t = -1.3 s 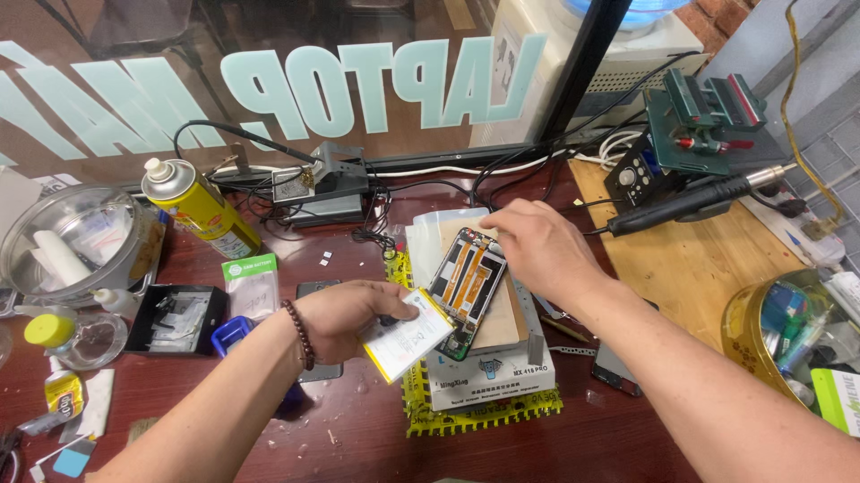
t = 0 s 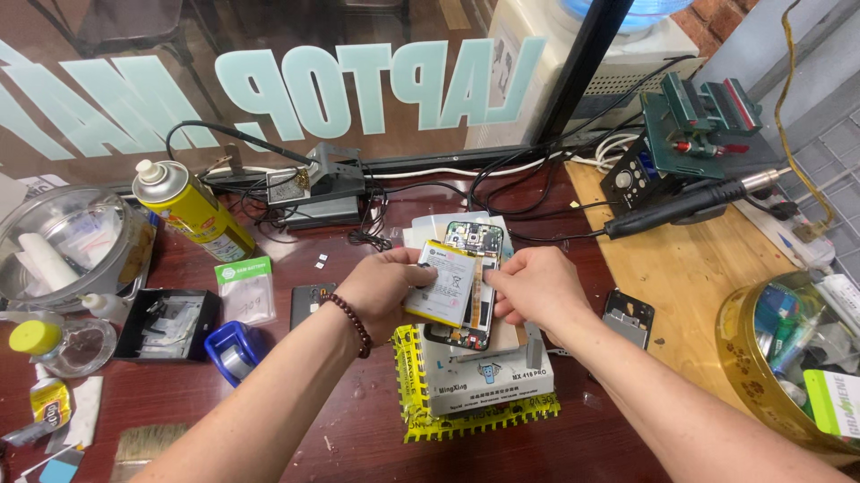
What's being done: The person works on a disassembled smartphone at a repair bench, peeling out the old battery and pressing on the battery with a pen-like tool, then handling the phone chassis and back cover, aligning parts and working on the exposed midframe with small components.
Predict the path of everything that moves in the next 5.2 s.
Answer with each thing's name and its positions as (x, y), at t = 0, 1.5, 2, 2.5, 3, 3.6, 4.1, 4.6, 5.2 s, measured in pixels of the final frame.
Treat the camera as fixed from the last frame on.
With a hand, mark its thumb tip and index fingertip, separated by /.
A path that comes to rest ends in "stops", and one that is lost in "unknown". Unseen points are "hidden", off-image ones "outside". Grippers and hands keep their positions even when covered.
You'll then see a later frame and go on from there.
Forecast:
white phone battery with yellow edges: (441, 283) (460, 291) (422, 253) (429, 253) (406, 261) (457, 290) (460, 289) stops
blue adhesive backing film: hidden hidden (423, 253) (429, 254) (537, 208) (535, 230) stops
left hand: (435, 270)/(441, 264) (454, 277)/(457, 269) (406, 224)/(451, 236) (392, 204)/(454, 232) (418, 232)/(425, 226) (441, 287)/(437, 273) (444, 287)/(439, 277) stops
right hand: (491, 277)/(497, 288) (498, 259)/(496, 260) (463, 233)/(456, 223) (459, 225)/(464, 222) (576, 210)/(582, 197) (487, 271)/(492, 259) (499, 264)/(489, 256) (502, 267)/(490, 260) (501, 265)/(491, 263)

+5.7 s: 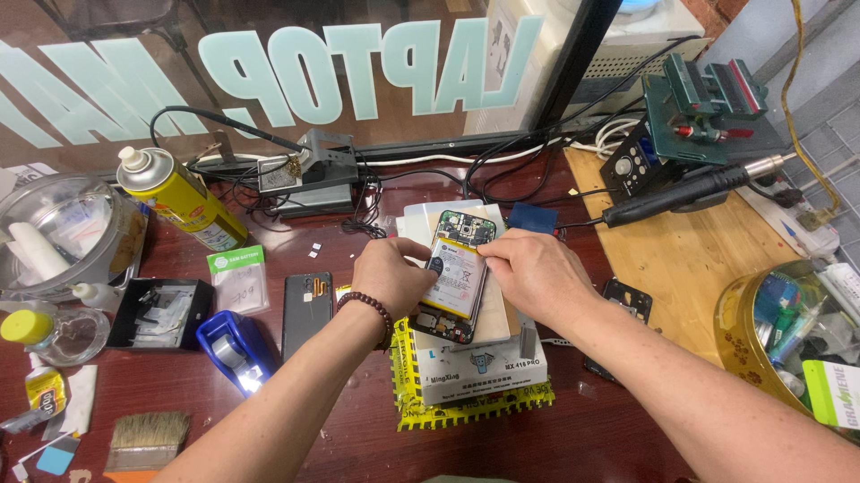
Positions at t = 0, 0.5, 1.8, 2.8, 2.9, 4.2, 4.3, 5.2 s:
open smartphone chassis: (453, 276) (452, 276) (452, 276) (467, 229) (468, 231) (468, 223) (468, 229) (467, 252)
white phone battery with yellow edges: (454, 279) (452, 279) (453, 281) (467, 240) (468, 241) (470, 235) (469, 239) (465, 257)
left hand: (433, 276)/(429, 260) (431, 276)/(426, 257) (439, 286)/(415, 279) (449, 205)/(462, 213) (449, 208)/(461, 212) (448, 216)/(453, 209) (449, 227)/(454, 219) (449, 240)/(448, 247)
right hand: (491, 256)/(483, 252) (476, 269)/(481, 256) (479, 272)/(485, 257) (478, 212)/(458, 216) (480, 212)/(462, 216) (502, 191)/(477, 200) (502, 196)/(476, 200) (499, 228)/(477, 241)

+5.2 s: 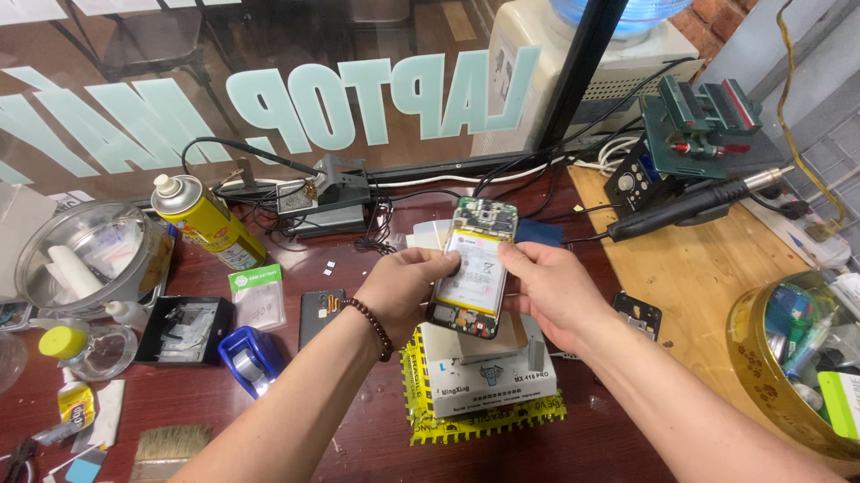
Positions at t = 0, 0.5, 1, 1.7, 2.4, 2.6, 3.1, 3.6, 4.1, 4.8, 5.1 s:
silver marker pen with black cap: hidden hidden hidden hidden hidden hidden hidden hidden hidden (162, 242) (369, 248)
left hand: (457, 256)/(456, 264) (450, 283)/(448, 275) (446, 285)/(444, 276) (451, 273)/(450, 275) (452, 287)/(447, 278) (459, 288)/(455, 272) (355, 246)/(352, 252) outside outside (108, 281)/(127, 282) (328, 294)/(334, 295)
right hand: (504, 245)/(484, 258) (485, 268)/(477, 259) (474, 285)/(467, 269) (489, 257)/(472, 261) (492, 276)/(499, 274) (497, 278)/(516, 266) (351, 240)/(348, 250) (67, 311)/(63, 285) (49, 329)/(56, 319) (135, 256)/(148, 267) (339, 258)/(345, 272)

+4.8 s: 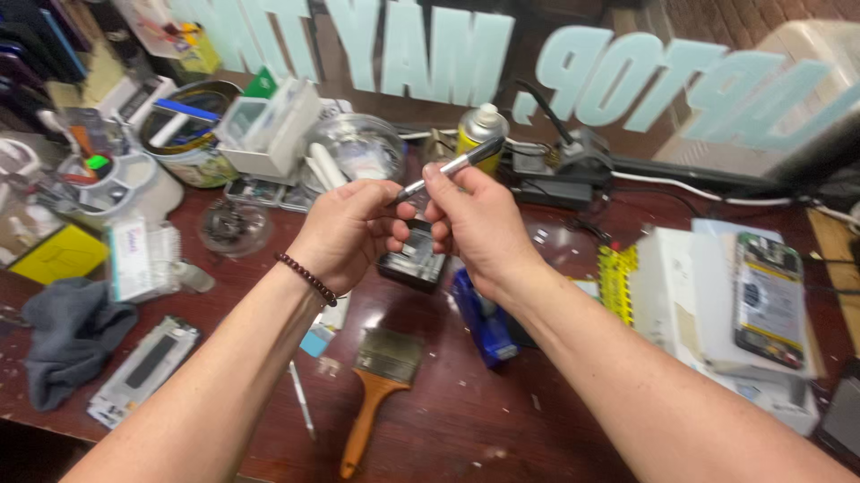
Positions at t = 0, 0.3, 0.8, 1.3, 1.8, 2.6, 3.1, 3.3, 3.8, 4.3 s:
silver marker pen with black cap: (446, 170) (638, 234) (823, 303) (841, 282) (830, 282) (805, 292) (799, 297) stops
left hand: (386, 192)/(396, 198) (589, 265)/(586, 269) (758, 332)/(751, 347) (813, 331)/(796, 351) (734, 326)/(707, 323) (720, 349)/(695, 336) (724, 340)/(702, 329) (727, 340)/(705, 328) stops
right hand: (432, 175)/(426, 189) (607, 234)/(596, 250) (793, 298)/(769, 323) (810, 281)/(781, 303) (771, 273)/(757, 269) (741, 279)/(736, 279) (739, 285)/(735, 289) stops

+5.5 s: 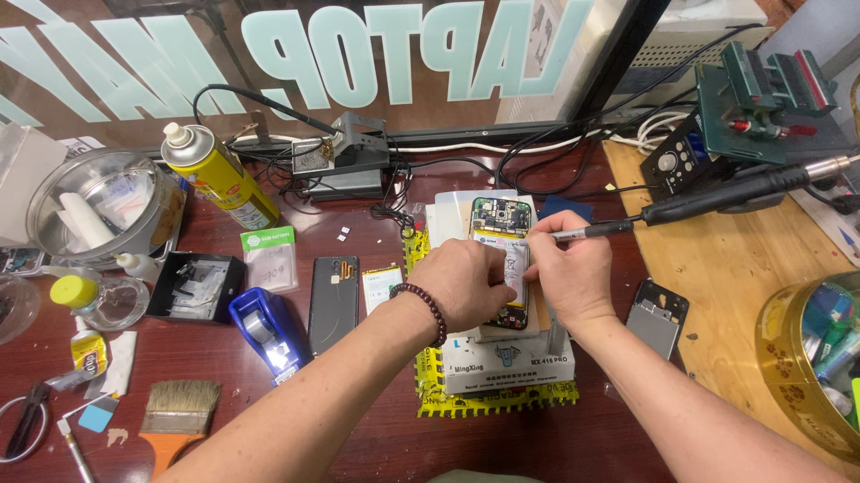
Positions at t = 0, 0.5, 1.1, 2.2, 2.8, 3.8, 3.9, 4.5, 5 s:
silver marker pen with black cap: (579, 232) (581, 234) (585, 229) (592, 230) (580, 244) (197, 325) (183, 334) stops
left hand: (508, 296)/(499, 287) (507, 295)/(495, 288) (507, 296)/(498, 286) (510, 289)/(496, 282) (519, 287)/(502, 286) (239, 324)/(253, 330) (217, 331)/(235, 341) (366, 259)/(366, 262) (475, 277)/(469, 281)
right hand: (531, 232)/(531, 235) (537, 234)/(535, 236) (537, 233)/(533, 237) (551, 223)/(548, 227) (530, 245)/(538, 264) (417, 263)/(412, 266) (418, 261)/(411, 267) (570, 253)/(566, 257) (531, 272)/(537, 273)

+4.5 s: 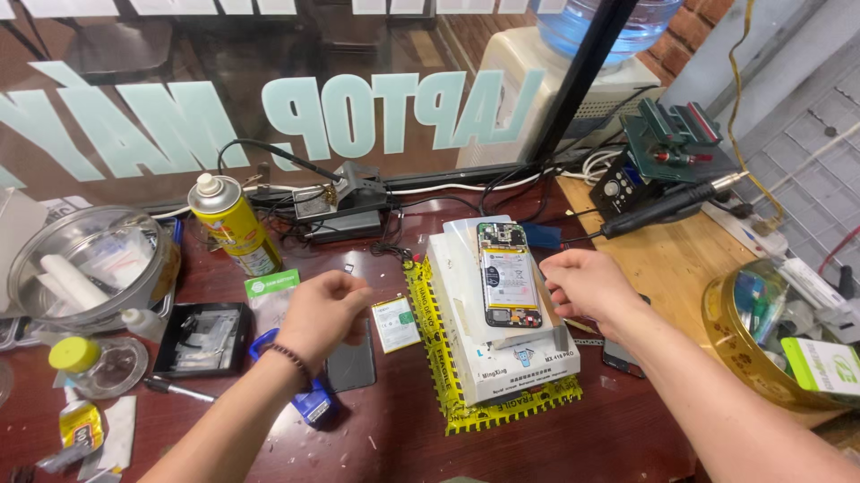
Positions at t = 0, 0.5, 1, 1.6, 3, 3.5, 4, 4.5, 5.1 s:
open smartphone chassis: (508, 274) (508, 274) (522, 267) (561, 242) (523, 265) (546, 247) (537, 240) stops
white phone battery with yellow edges: (508, 279) (508, 279) (519, 273) (558, 251) (523, 272) hidden hidden hidden hidden
left hand: (367, 294)/(366, 297) (470, 299)/(464, 304) (475, 291)/(469, 299) (482, 244)/(486, 238) (466, 247)/(471, 249) (469, 210)/(497, 237) (457, 201)/(499, 225) (472, 202)/(489, 235) (475, 204)/(494, 231)
right hand: (547, 269)/(543, 273) (517, 289)/(521, 290) (512, 277)/(512, 279) (518, 250)/(502, 255) (500, 265)/(490, 254) (517, 255)/(496, 253) (495, 242)/(487, 244) (502, 242)/(495, 247) (503, 240)/(498, 249)

